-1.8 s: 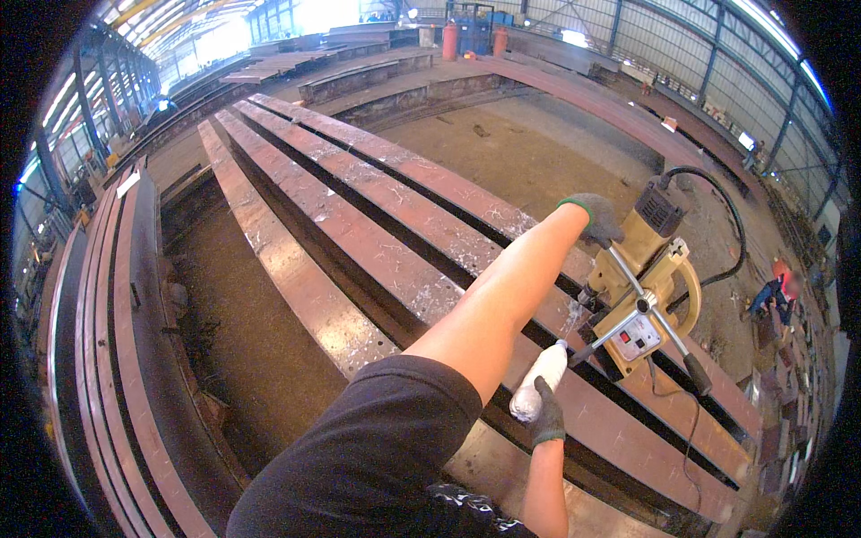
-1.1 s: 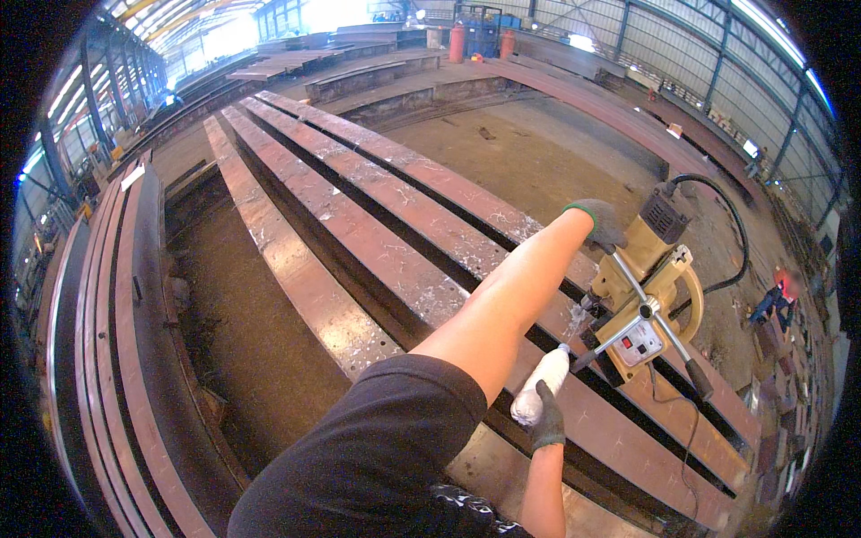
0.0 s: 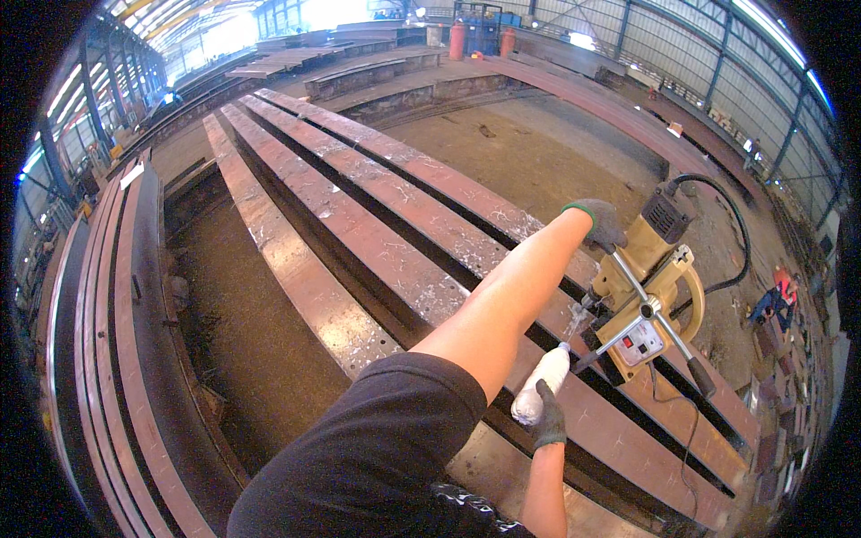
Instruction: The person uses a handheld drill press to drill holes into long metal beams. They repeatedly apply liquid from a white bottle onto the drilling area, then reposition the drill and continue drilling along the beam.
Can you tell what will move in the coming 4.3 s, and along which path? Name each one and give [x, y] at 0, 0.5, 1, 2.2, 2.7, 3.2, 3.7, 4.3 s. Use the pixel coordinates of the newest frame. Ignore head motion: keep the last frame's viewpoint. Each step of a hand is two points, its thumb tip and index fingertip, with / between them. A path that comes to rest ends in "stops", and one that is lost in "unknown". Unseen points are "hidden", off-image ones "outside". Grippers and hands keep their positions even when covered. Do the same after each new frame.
left hand: [620, 248]/[600, 249] [618, 248]/[596, 247] [620, 248]/[597, 247] [615, 252]/[597, 250] [617, 250]/[597, 251] [603, 242]/[586, 245] [612, 244]/[587, 247] [612, 244]/[582, 244]

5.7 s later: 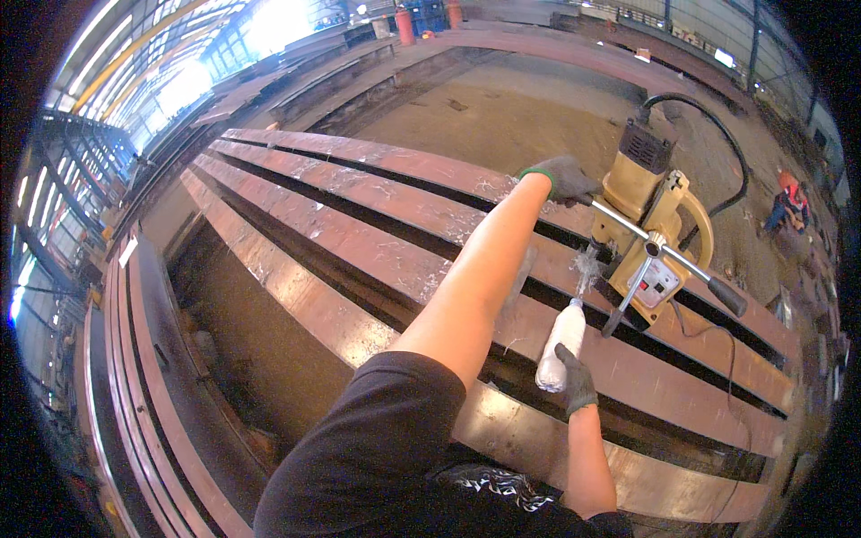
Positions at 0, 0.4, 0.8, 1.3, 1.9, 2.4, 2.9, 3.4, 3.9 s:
plastic bottle of white liquid: [561, 347] [560, 346] [565, 334] [563, 335] [562, 338] [562, 338] [576, 331] [578, 348] [577, 351]
left hand: [601, 190]/[579, 202] [599, 193]/[578, 201] [599, 193]/[581, 202] [594, 197]/[577, 201] [602, 189]/[592, 183] [553, 276]/[548, 261] [584, 355]/[569, 322] [589, 335]/[577, 338] [591, 338]/[577, 336]
right hand: [558, 347]/[554, 351] [559, 345]/[554, 348] [554, 345]/[560, 336] [542, 352]/[565, 328] [598, 160]/[611, 139] [531, 178]/[544, 177] [524, 177]/[538, 176] stops

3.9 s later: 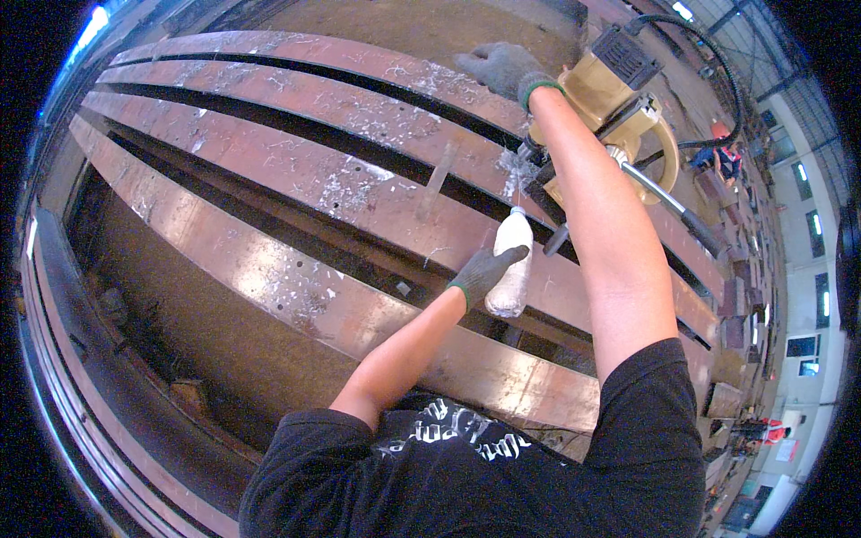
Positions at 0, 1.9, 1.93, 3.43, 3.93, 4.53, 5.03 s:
plastic bottle of white liquid: [510, 264] [502, 276] [499, 278] [372, 292] [368, 296] [366, 302] [364, 306]
yellow magnetic drill press: [607, 132] [615, 137] [612, 135] [606, 157] [596, 137] stops
left hand: [526, 251]/[506, 244] [519, 272]/[510, 275] [516, 274]/[506, 273] [398, 310]/[362, 276] [395, 313]/[357, 278] [396, 320]/[354, 285] [397, 322]/[357, 286]
right hand: [455, 61]/[472, 62] [453, 73]/[473, 80] [449, 74]/[471, 80] [479, 67]/[495, 70] [465, 71]/[486, 83] [464, 81]/[489, 91] [472, 69]/[494, 81]

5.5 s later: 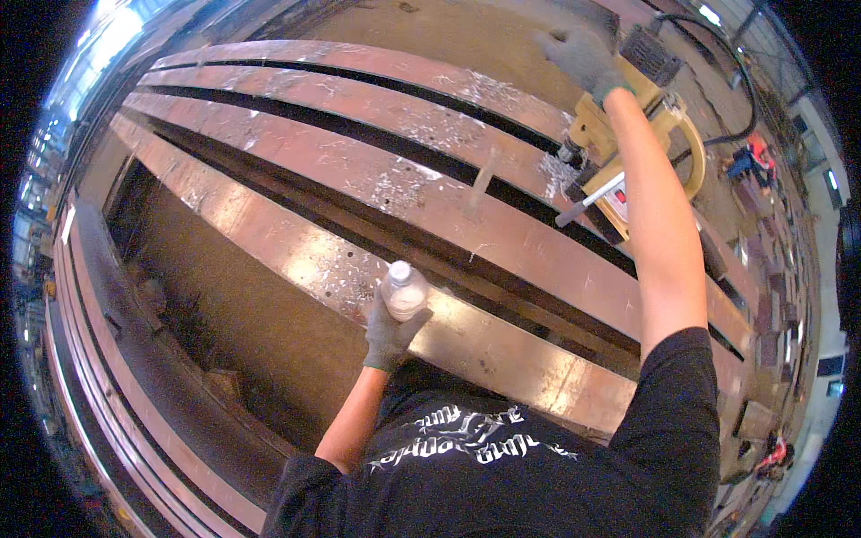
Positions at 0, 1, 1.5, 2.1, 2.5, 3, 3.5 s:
plastic bottle of white liquid: [404, 291] [407, 281] [521, 278] [535, 274] [501, 261] [373, 285] [372, 294]
yellow magnetic drill press: [635, 141] [637, 143] [638, 140] [640, 136] [624, 151] [635, 172] [627, 170]
left hand: [430, 311]/[396, 278] [431, 306]/[395, 274] [534, 273]/[523, 279] [546, 257]/[535, 275] [512, 271]/[493, 252] [395, 296]/[354, 270] [383, 324]/[333, 286]
right hand: [537, 35]/[550, 41] [494, 89]/[518, 91] [497, 92]/[519, 93] [501, 90]/[521, 92] [593, 74]/[593, 78] [628, 230]/[625, 229] [611, 184]/[607, 187]

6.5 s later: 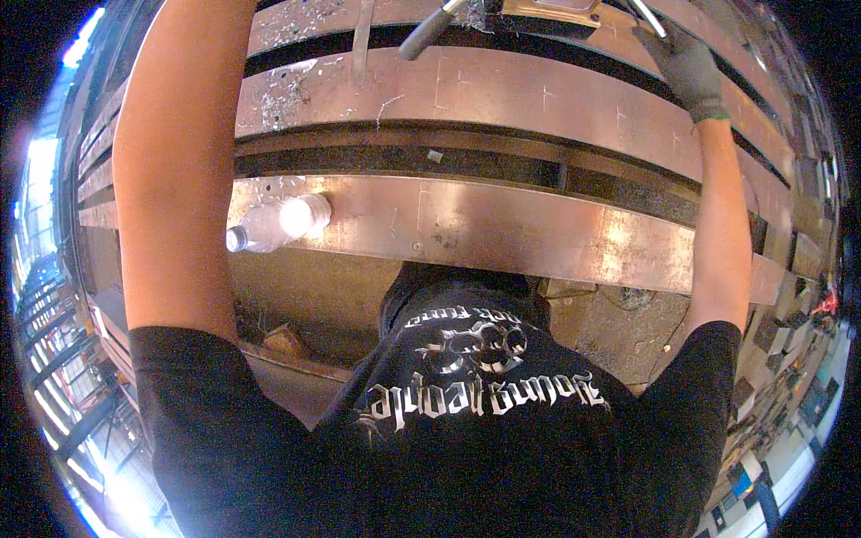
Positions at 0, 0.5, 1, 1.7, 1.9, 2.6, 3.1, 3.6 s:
yellow magnetic drill press: [545, 7] [548, 7] [546, 2] outside outside [560, 13] [535, 1] [559, 2]
right hand: [641, 32]/[660, 30] [683, 30]/[695, 27] [680, 20]/[705, 28] [682, 15]/[708, 46] [676, 8]/[702, 32] [695, 14]/[728, 31] [495, 32]/[506, 51] [705, 27]/[734, 32]

